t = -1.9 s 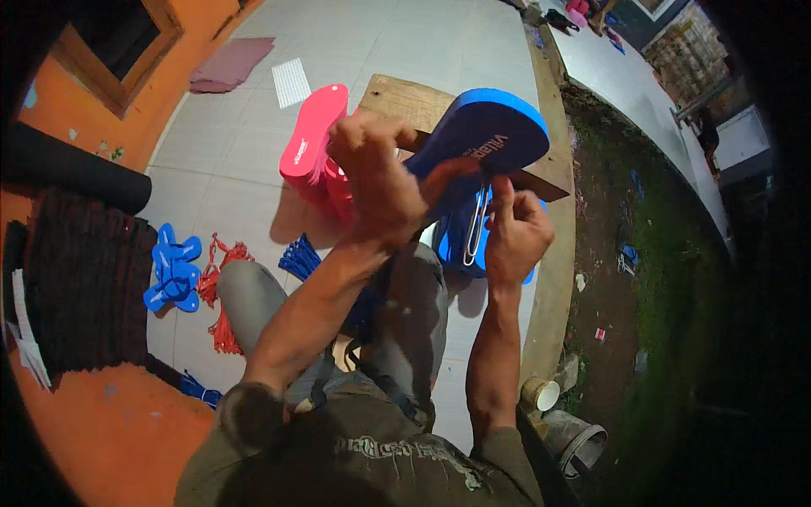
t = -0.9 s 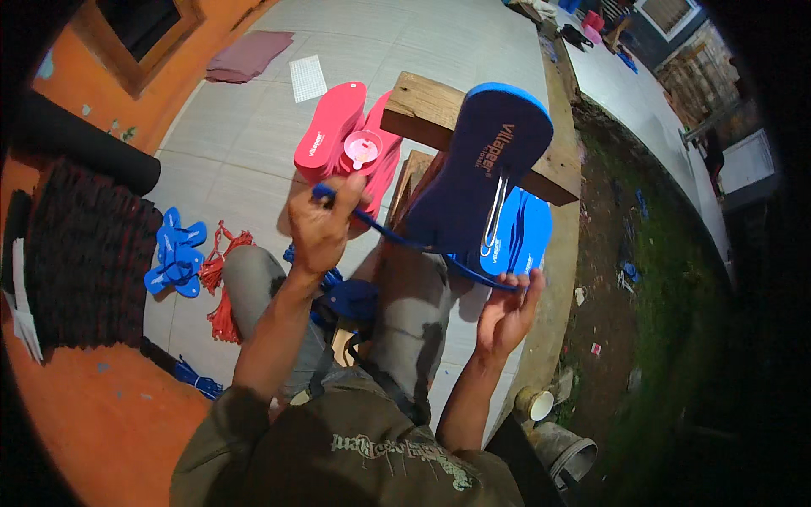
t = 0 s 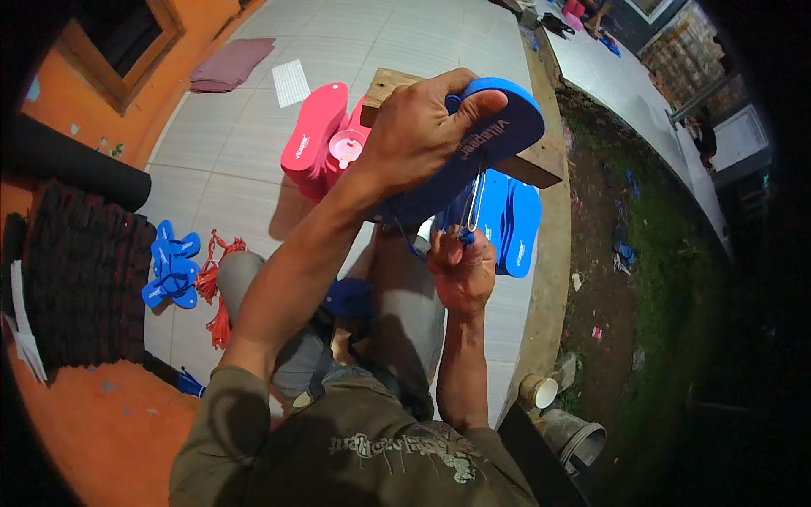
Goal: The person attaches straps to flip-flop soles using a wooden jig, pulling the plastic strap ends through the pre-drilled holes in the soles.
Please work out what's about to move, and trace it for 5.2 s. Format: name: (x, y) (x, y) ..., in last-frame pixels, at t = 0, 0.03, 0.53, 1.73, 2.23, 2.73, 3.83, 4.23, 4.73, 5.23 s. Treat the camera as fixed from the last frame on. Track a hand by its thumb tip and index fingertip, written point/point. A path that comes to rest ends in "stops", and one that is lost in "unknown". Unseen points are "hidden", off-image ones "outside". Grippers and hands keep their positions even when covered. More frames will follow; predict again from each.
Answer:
blue flip-flop sole: (459, 158) (458, 158) (464, 192) (445, 325) (463, 308) (501, 225) (496, 177) (490, 215) (448, 340) (418, 308)
blue flip-flop strap: (408, 238) (407, 238) (446, 279) (501, 280) (528, 260) (425, 199) hidden hidden (447, 274) (389, 293)
left hand: (503, 101)/(476, 110) (503, 101)/(476, 110) (479, 153)/(470, 154) (421, 316)/(427, 292) (444, 284)/(448, 253) (455, 186)/(455, 171) (460, 238)/(426, 248) (470, 175)/(472, 162) (421, 339)/(424, 310) (391, 306)/(378, 300)
right hand: (483, 243)/(452, 254) (483, 237)/(452, 250) (497, 188)/(490, 177) (451, 323)/(465, 309) (471, 286)/(488, 282) (490, 207)/(501, 191) (490, 174)/(506, 149) (487, 216)/(504, 186) (439, 337)/(442, 320) (414, 305)/(426, 287)

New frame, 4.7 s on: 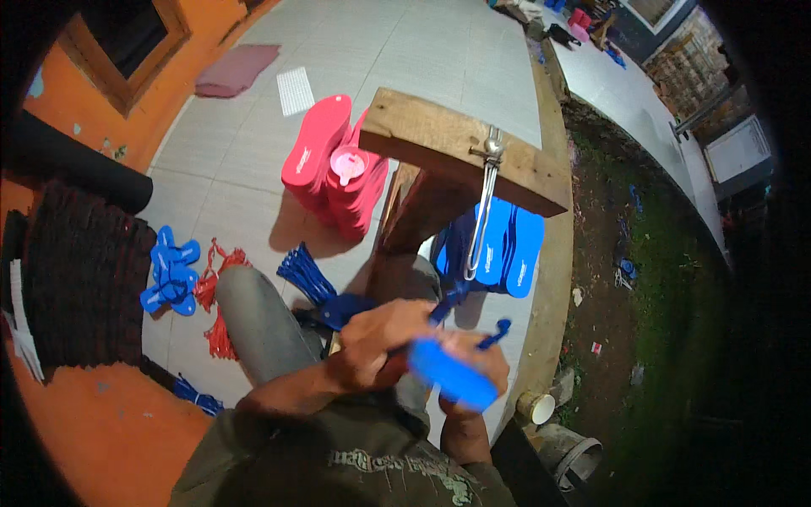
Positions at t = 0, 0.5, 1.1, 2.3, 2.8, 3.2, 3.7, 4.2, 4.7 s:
blue flip-flop sole: (449, 361) (416, 330) (368, 313) (264, 289) (348, 291) (365, 311) (353, 336) (179, 258) (193, 241)
blue flip-flop strap: (451, 302) (394, 313) (348, 320) (254, 294) (339, 299) (357, 313) (341, 337) (179, 258) (193, 240)
blue flip-flop with strap: (347, 311) (347, 311) (347, 311) (373, 324) (408, 364) (403, 355) (352, 310) (184, 256) (201, 233)
blue flip-flop sole: (523, 251) (523, 251) (523, 251) (523, 251) (523, 251) (523, 251) (523, 251) (523, 245) (406, 329)
left hand: (423, 368)/(426, 339) (393, 328)/(380, 322) (375, 345)/(364, 334) (187, 277)/(196, 264) (293, 250)/(299, 246) (337, 267)/(336, 268) (277, 299)/(291, 289) (158, 290)/(164, 283) (407, 327)/(403, 304)
right hand: (440, 364)/(443, 347) (416, 329)/(429, 311) (385, 315)/(385, 315) (356, 294)/(357, 286) (455, 348)/(460, 339) (439, 340)/(451, 321) (454, 301)/(466, 279) (489, 263)/(520, 258) (410, 342)/(444, 306)

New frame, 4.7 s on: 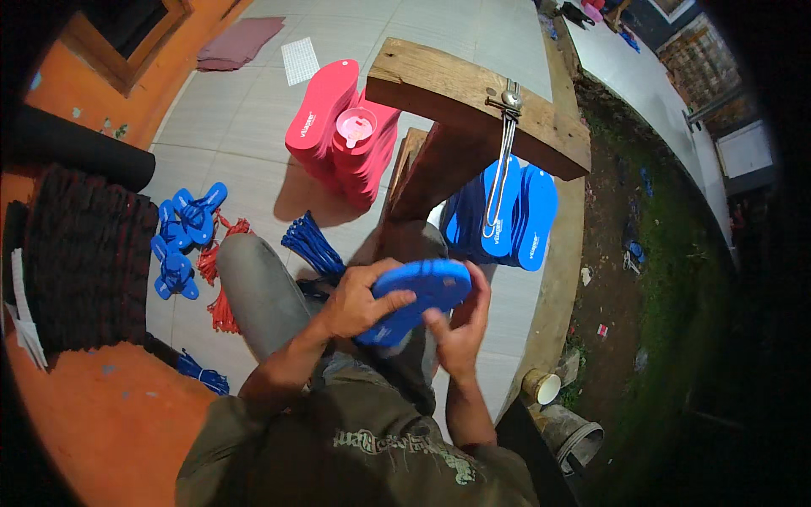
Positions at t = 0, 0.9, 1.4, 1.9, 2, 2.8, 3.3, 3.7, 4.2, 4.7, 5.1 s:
blue flip-flop sole: (413, 299) (486, 245) (463, 136) stops
blue flip-flop sole: (536, 218) (536, 218) (541, 209) (552, 225) (525, 248) (474, 276) (487, 213) (491, 158) stops
blue flip-flop strap: hidden hidden hidden hidden hidden hidden hidden hidden hidden (345, 280) (374, 272)
left hand: (414, 297)/(410, 273) (480, 269)/(470, 220) (378, 225)/(352, 211) (434, 277)/(424, 265) (450, 270)/(437, 253) (447, 274)/(472, 262) (489, 226)/(423, 171) (372, 141)/(347, 147) (305, 290)/(300, 286) (325, 276)/(323, 268) (370, 281)/(364, 269)
right hand: (417, 314)/(454, 276) (495, 266)/(531, 229) (537, 211)/(565, 212) (534, 236)/(565, 235) (495, 272)/(534, 257) (475, 288)/(512, 275) (502, 228)/(594, 207) (536, 207)/(595, 205) (434, 267)/(437, 268) (344, 283)/(348, 262) (379, 284)/(380, 275)

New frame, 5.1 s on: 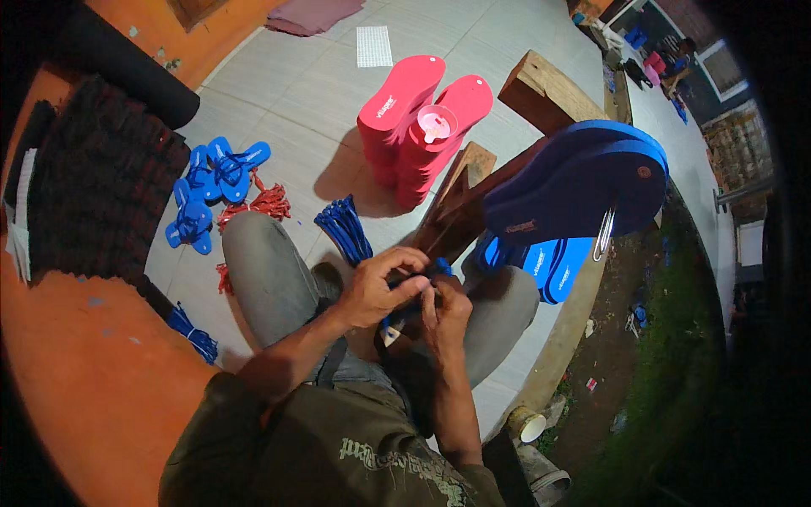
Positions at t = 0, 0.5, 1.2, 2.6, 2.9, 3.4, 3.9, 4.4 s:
blue flip-flop strap: (424, 273) (431, 300) (425, 330) (479, 282) (484, 285) (435, 303) (428, 282) (574, 279)
left hand: (422, 281)/(417, 267) (419, 285)/(416, 276) (419, 275)/(414, 266) (460, 284)/(463, 283) (465, 285)/(467, 284) (411, 277)/(408, 276) (398, 280)/(396, 271) (414, 283)/(401, 234)
right hand: (424, 286)/(427, 277) (440, 294)/(434, 285) (466, 277)/(453, 272) (497, 282)/(472, 283) (503, 284)/(476, 285) (473, 275)/(465, 269) (424, 271)/(436, 264) (577, 281)/(556, 264)

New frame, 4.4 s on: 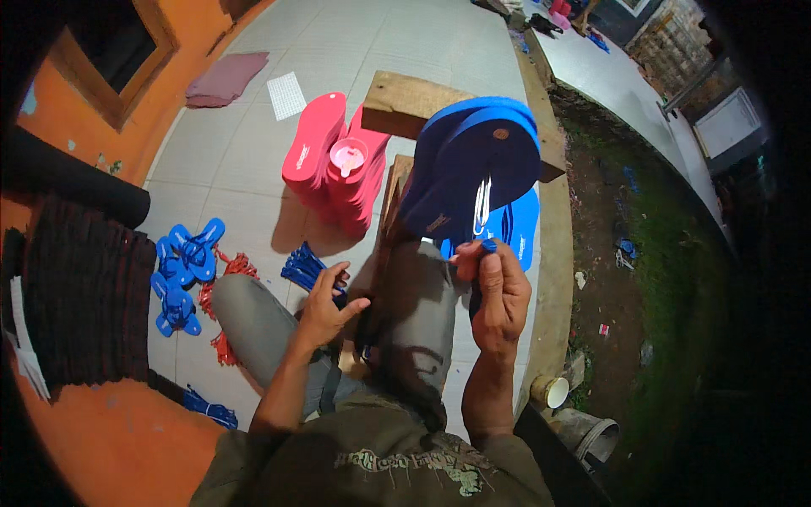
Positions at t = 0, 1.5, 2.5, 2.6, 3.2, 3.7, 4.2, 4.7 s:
blue flip-flop sole: (471, 175) (473, 204) (410, 308) (405, 313) (405, 304) (392, 319) (464, 274) (475, 209)
blue flip-flop strap: (484, 253) (474, 227) hidden hidden (420, 319) (392, 323) (541, 266) (550, 221)
left hand: (368, 304)/(343, 265) (494, 163)/(480, 163) (403, 314)/(399, 292) (404, 314)/(399, 292) (406, 305)/(392, 285) (391, 275)/(382, 265) (448, 282)/(451, 257) (459, 202)/(437, 188)
right hand: (487, 254)/(462, 246) (502, 187)/(500, 171) (419, 311)/(424, 291) (417, 314)/(423, 293) (405, 324)/(421, 322) (422, 376)/(424, 375) (489, 312)/(498, 260) (480, 233)/(510, 214)

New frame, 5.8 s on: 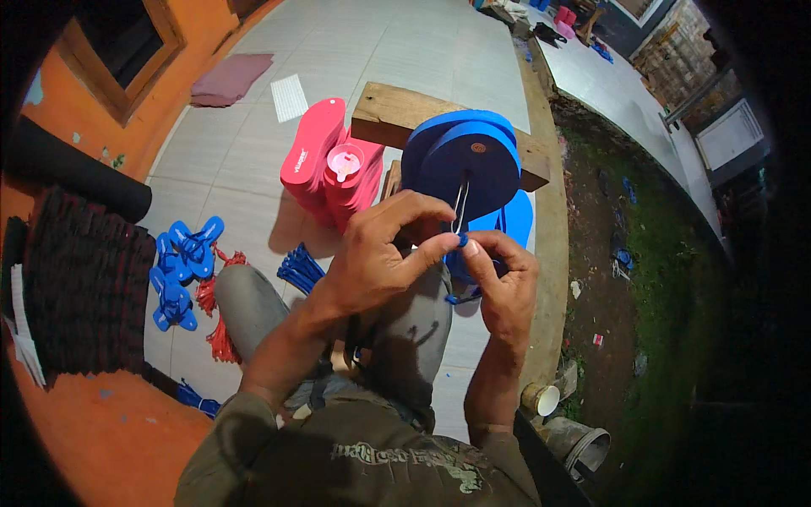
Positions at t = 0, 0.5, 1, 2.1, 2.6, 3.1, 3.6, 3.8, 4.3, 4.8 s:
blue flip-flop sole: (466, 177) (466, 177) (461, 173) (423, 297) (403, 269) (433, 277) (458, 186) (458, 163) (449, 176) (449, 176)
blue flip-flop strap: (459, 260) (505, 256) hidden (408, 335) (349, 343) (349, 331) (348, 316) (392, 291) (413, 260) (410, 262)
left hand: (448, 239)/(444, 218) (453, 229)/(459, 207) (437, 208)/(445, 196) (372, 304)/(364, 291) (386, 278)/(379, 246) (434, 268)/(444, 252) (473, 202)/(421, 149) (457, 158)/(403, 127) (394, 264)/(396, 253) (275, 262)/(304, 251)
right hand: (467, 244)/(461, 242) (470, 233)/(473, 219) (476, 179)/(493, 166) (467, 287)/(471, 270) (404, 289)/(414, 263) (463, 287)/(463, 260) (482, 206)/(495, 211) (487, 167)/(480, 202) (404, 273)/(407, 260) (490, 316)/(495, 306)

